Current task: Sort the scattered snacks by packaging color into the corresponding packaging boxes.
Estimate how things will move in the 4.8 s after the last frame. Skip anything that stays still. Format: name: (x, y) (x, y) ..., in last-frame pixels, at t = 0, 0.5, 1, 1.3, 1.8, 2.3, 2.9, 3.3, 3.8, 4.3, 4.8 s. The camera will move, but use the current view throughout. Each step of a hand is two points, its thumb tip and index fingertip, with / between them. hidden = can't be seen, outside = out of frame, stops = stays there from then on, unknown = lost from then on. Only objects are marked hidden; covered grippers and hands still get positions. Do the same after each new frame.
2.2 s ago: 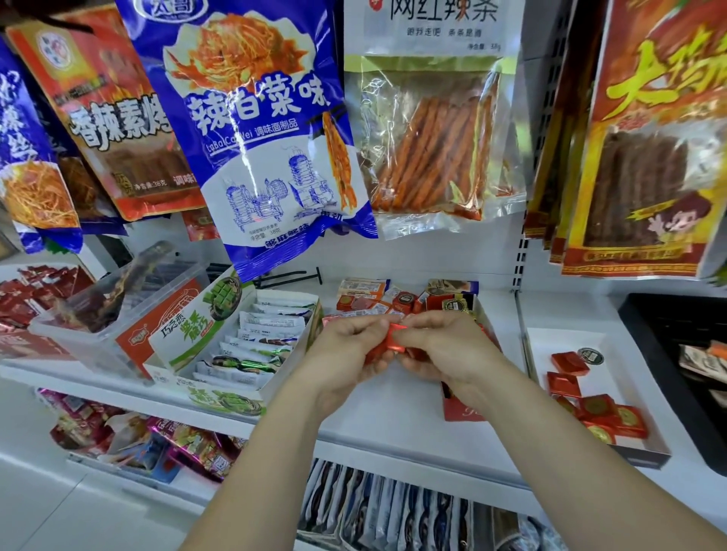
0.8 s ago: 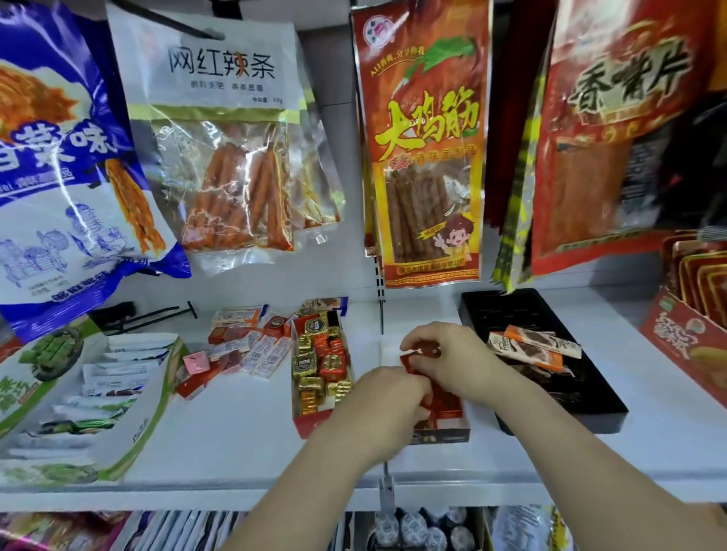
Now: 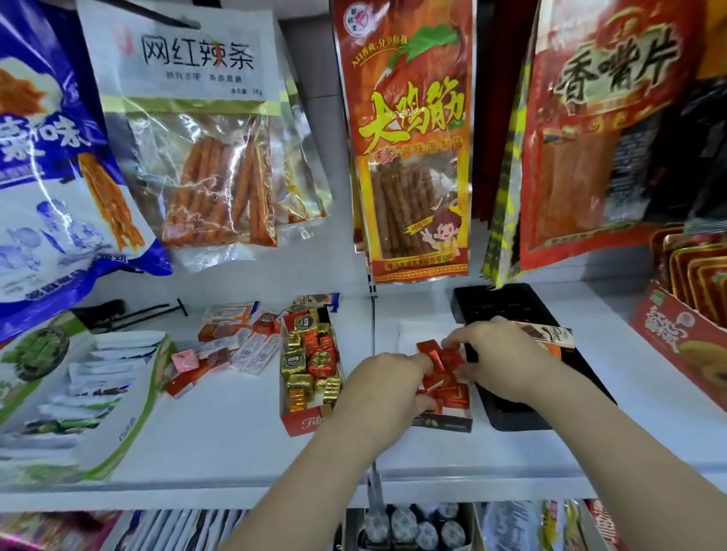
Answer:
handful of red square candies: (440, 369) (437, 376) (420, 396) stops
blue-tipped chocolate packets: (316, 302) (316, 302) (316, 302) (316, 302) (310, 306) (319, 307) (332, 310) (323, 306) (288, 337) (316, 352) (401, 347)
orange-tipped chocolate packet: (224, 324) (224, 324) (224, 324) (224, 324) (224, 324) (229, 305) (236, 283) (242, 280) (241, 304) (283, 303) (347, 333)
left hand: (439, 392)/(433, 362) (453, 398)/(425, 357) (431, 385)/(403, 384) (290, 338)/(304, 316) (262, 364)/(279, 331) (255, 317)/(251, 304) (228, 293)/(223, 279) (219, 304)/(232, 268) (264, 339)/(275, 317) (287, 343)/(306, 330) (327, 339)/(343, 327)
right hand: (451, 365)/(438, 340) (450, 369)/(421, 341) (411, 342)/(386, 338) (342, 301)/(331, 288) (324, 314)/(313, 295) (321, 315)/(327, 305) (343, 317)/(340, 320) (337, 311)/(333, 305) (301, 346)/(291, 342) (323, 355)/(315, 356) (413, 342)/(405, 329)

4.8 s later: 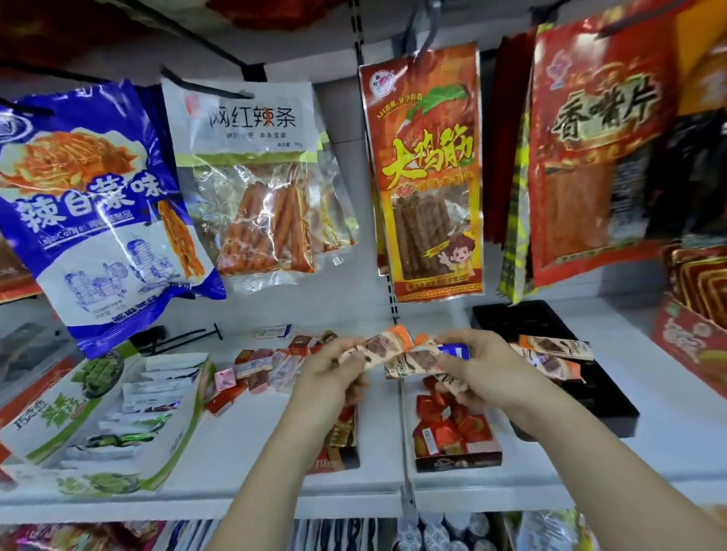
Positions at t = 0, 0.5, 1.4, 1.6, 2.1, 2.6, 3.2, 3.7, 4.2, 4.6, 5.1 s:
box of gold and red chocolates: (341, 429) (341, 429) (341, 429) (341, 429) (341, 429) (341, 429) (341, 429) (341, 429) (341, 429) (341, 429) (319, 400)
blue-tipped chocolate packets: (426, 359) (498, 394) (513, 323) (531, 331) (543, 337) (549, 343) stops
orange-tipped chocolate packet: (377, 347) (466, 379) (520, 326) (537, 331) (558, 348) (560, 352) (560, 356) hidden hidden hidden hidden
red foil chocolate: (301, 344) (301, 344) (301, 344) (301, 344) (301, 344) (301, 344) (301, 344) (301, 344) (305, 343) (318, 321) (364, 332)
left hand: (358, 353)/(372, 342) (454, 384)/(457, 351) (500, 316)/(495, 314) (524, 320)/(512, 317) (543, 355)/(537, 331) (558, 367)/(555, 335) (374, 354)/(386, 349) (263, 361)/(267, 357) (278, 392)/(281, 362) (273, 358)/(286, 340) (318, 352)/(331, 331)
right hand: (437, 355)/(428, 344) (494, 368)/(468, 368) (560, 375)/(549, 344) (571, 380)/(566, 358) (586, 356)/(571, 321) (588, 343)/(578, 307) (433, 352)/(422, 350) (287, 346)/(286, 326) (306, 350)/(300, 345) (320, 320)/(316, 313) (368, 334)/(357, 332)

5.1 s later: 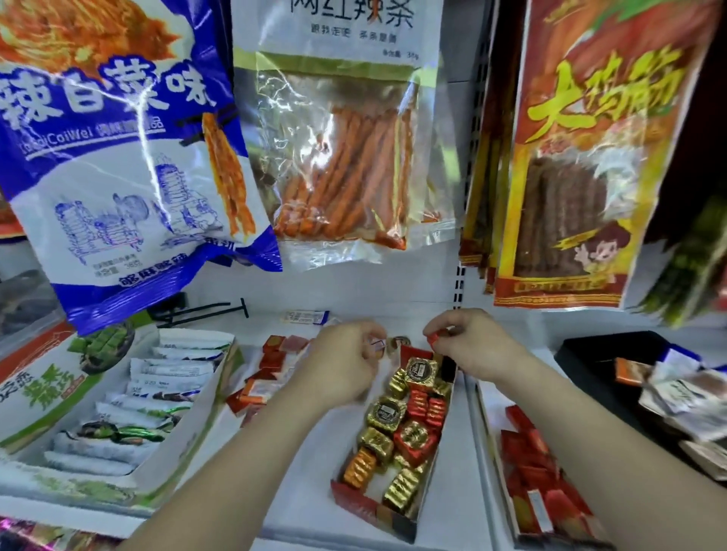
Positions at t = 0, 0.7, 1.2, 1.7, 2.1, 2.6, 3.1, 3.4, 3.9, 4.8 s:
box of gold and red chocolates: (400, 437) (418, 484) (418, 484) (418, 484) (418, 484) (418, 484) (397, 460) (400, 432) (399, 447) (399, 447)
red foil chocolate: (438, 337) (461, 358) (441, 432) (503, 510) (503, 510) (503, 510) hidden hidden hidden hidden
gold foil chocolate: (395, 345) (400, 327) (396, 385) (425, 441) (425, 441) (425, 441) hidden hidden hidden hidden
red square candy: hidden hidden hidden (406, 385) (479, 417) (522, 430) (517, 435) (513, 439) hidden hidden
left hand: (372, 354)/(387, 328) (394, 339)/(390, 316) (388, 377)/(397, 367) (412, 353)/(410, 348) (463, 373)/(472, 360) (565, 548)/(533, 468) (329, 395)/(355, 370) (296, 423)/(297, 393) (288, 353)/(283, 364) (339, 386)/(304, 361)
right hand: (433, 338)/(421, 334) (441, 365)/(438, 328) (423, 405)/(411, 363) (417, 376)/(410, 356) (474, 407)/(458, 373) (508, 417)/(520, 412) (387, 473)/(392, 425) (350, 514)/(334, 457) (362, 379)/(354, 380) (335, 371)/(347, 348)

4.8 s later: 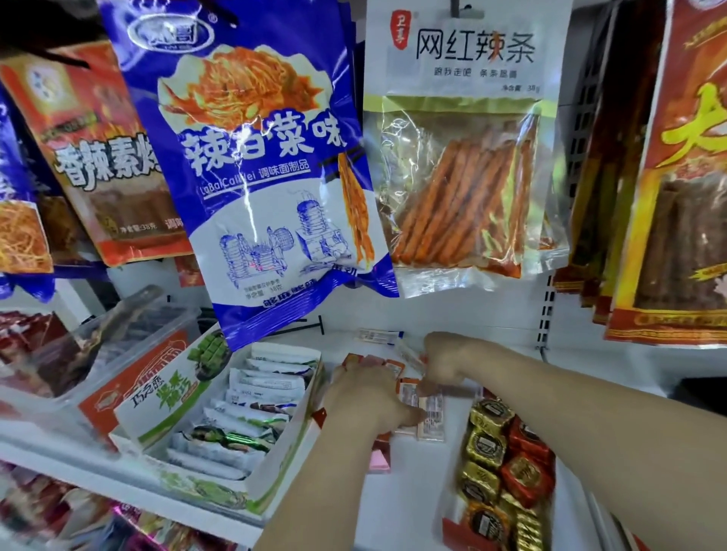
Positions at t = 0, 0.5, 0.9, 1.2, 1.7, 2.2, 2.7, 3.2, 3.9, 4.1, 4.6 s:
bunch of orange-tipped chocolate packets: (416, 403) (416, 393) (401, 403) (402, 400) (384, 408) (390, 395) (400, 370) (454, 398) outside outside outside
left hand: (425, 410)/(385, 380) (404, 400)/(391, 387) (382, 358)/(359, 367) (393, 355)/(373, 351) (378, 349)/(364, 345) (368, 345)/(364, 352) (369, 327)/(359, 355) (406, 311)/(404, 356) outside outside outside
right hand: (417, 394)/(427, 371) (414, 370)/(436, 361) (416, 397)/(440, 381) (415, 383)/(439, 373) (394, 392)/(402, 365) (394, 399)/(408, 391) (391, 348)/(402, 353) (414, 358)/(405, 370) outside outside outside

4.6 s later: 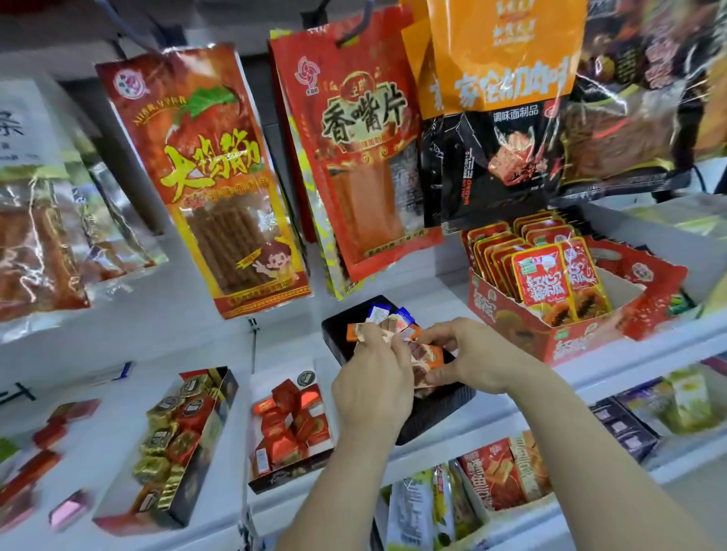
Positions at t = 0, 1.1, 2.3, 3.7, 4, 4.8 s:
single blue-tipped chocolate packet: (109, 374) (109, 374) (109, 374) (90, 385) (98, 397) (282, 366)
shiny pink square candy: (69, 509) (69, 509) (69, 509) (69, 509) (69, 509) (46, 467)
dark pink square candy: (83, 409) (83, 409) (83, 409) (110, 445) (73, 458) (84, 453)
left hand: (394, 330)/(375, 332) (405, 379)/(383, 351) (109, 442)/(119, 413) (104, 442)/(106, 437) (62, 469)/(56, 471) (73, 462)/(74, 452)
right hand: (424, 379)/(413, 341) (434, 367)/(434, 351) (152, 427)/(143, 397) (76, 395)/(85, 389) (90, 385)/(72, 403) (275, 373)/(276, 374)

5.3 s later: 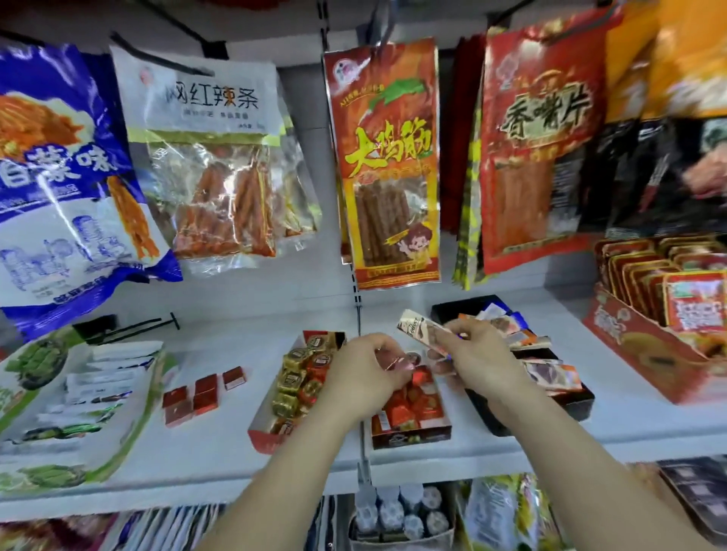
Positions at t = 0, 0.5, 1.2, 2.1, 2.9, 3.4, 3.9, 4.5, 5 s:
box of gold and red chocolates: (295, 389) (295, 389) (295, 389) (295, 389) (300, 382) (301, 364) stops
single blue-tipped chocolate packet: (426, 332) (511, 347) (504, 343) stops
dark pink square candy: (234, 377) (234, 377) (234, 377) (234, 377) (235, 382) (251, 401) (229, 377) (198, 343) hidden
small bunch of red square candies: (204, 394) (204, 394) (204, 394) (204, 394) (204, 383) (240, 404) (173, 379) (186, 373) (402, 378)
pink-red square candy: (178, 412) (178, 412) (178, 412) (178, 412) (178, 412) (178, 412) (178, 412) (196, 443) (412, 341)
left hand: (414, 369)/(409, 359) (403, 361)/(416, 355) (406, 370)/(396, 369) (400, 387)/(409, 382) (252, 382)/(242, 361) (264, 393)/(246, 391) (196, 351)/(203, 378) (194, 329)/(210, 346) (421, 375)/(396, 373)
right hand: (434, 330)/(429, 339) (537, 337)/(529, 335) (400, 370)/(392, 363) (408, 364)/(403, 367) (278, 429)/(260, 421) (291, 398)/(272, 396) (242, 404)/(224, 399) (202, 443)/(205, 430) (407, 341)/(413, 341)

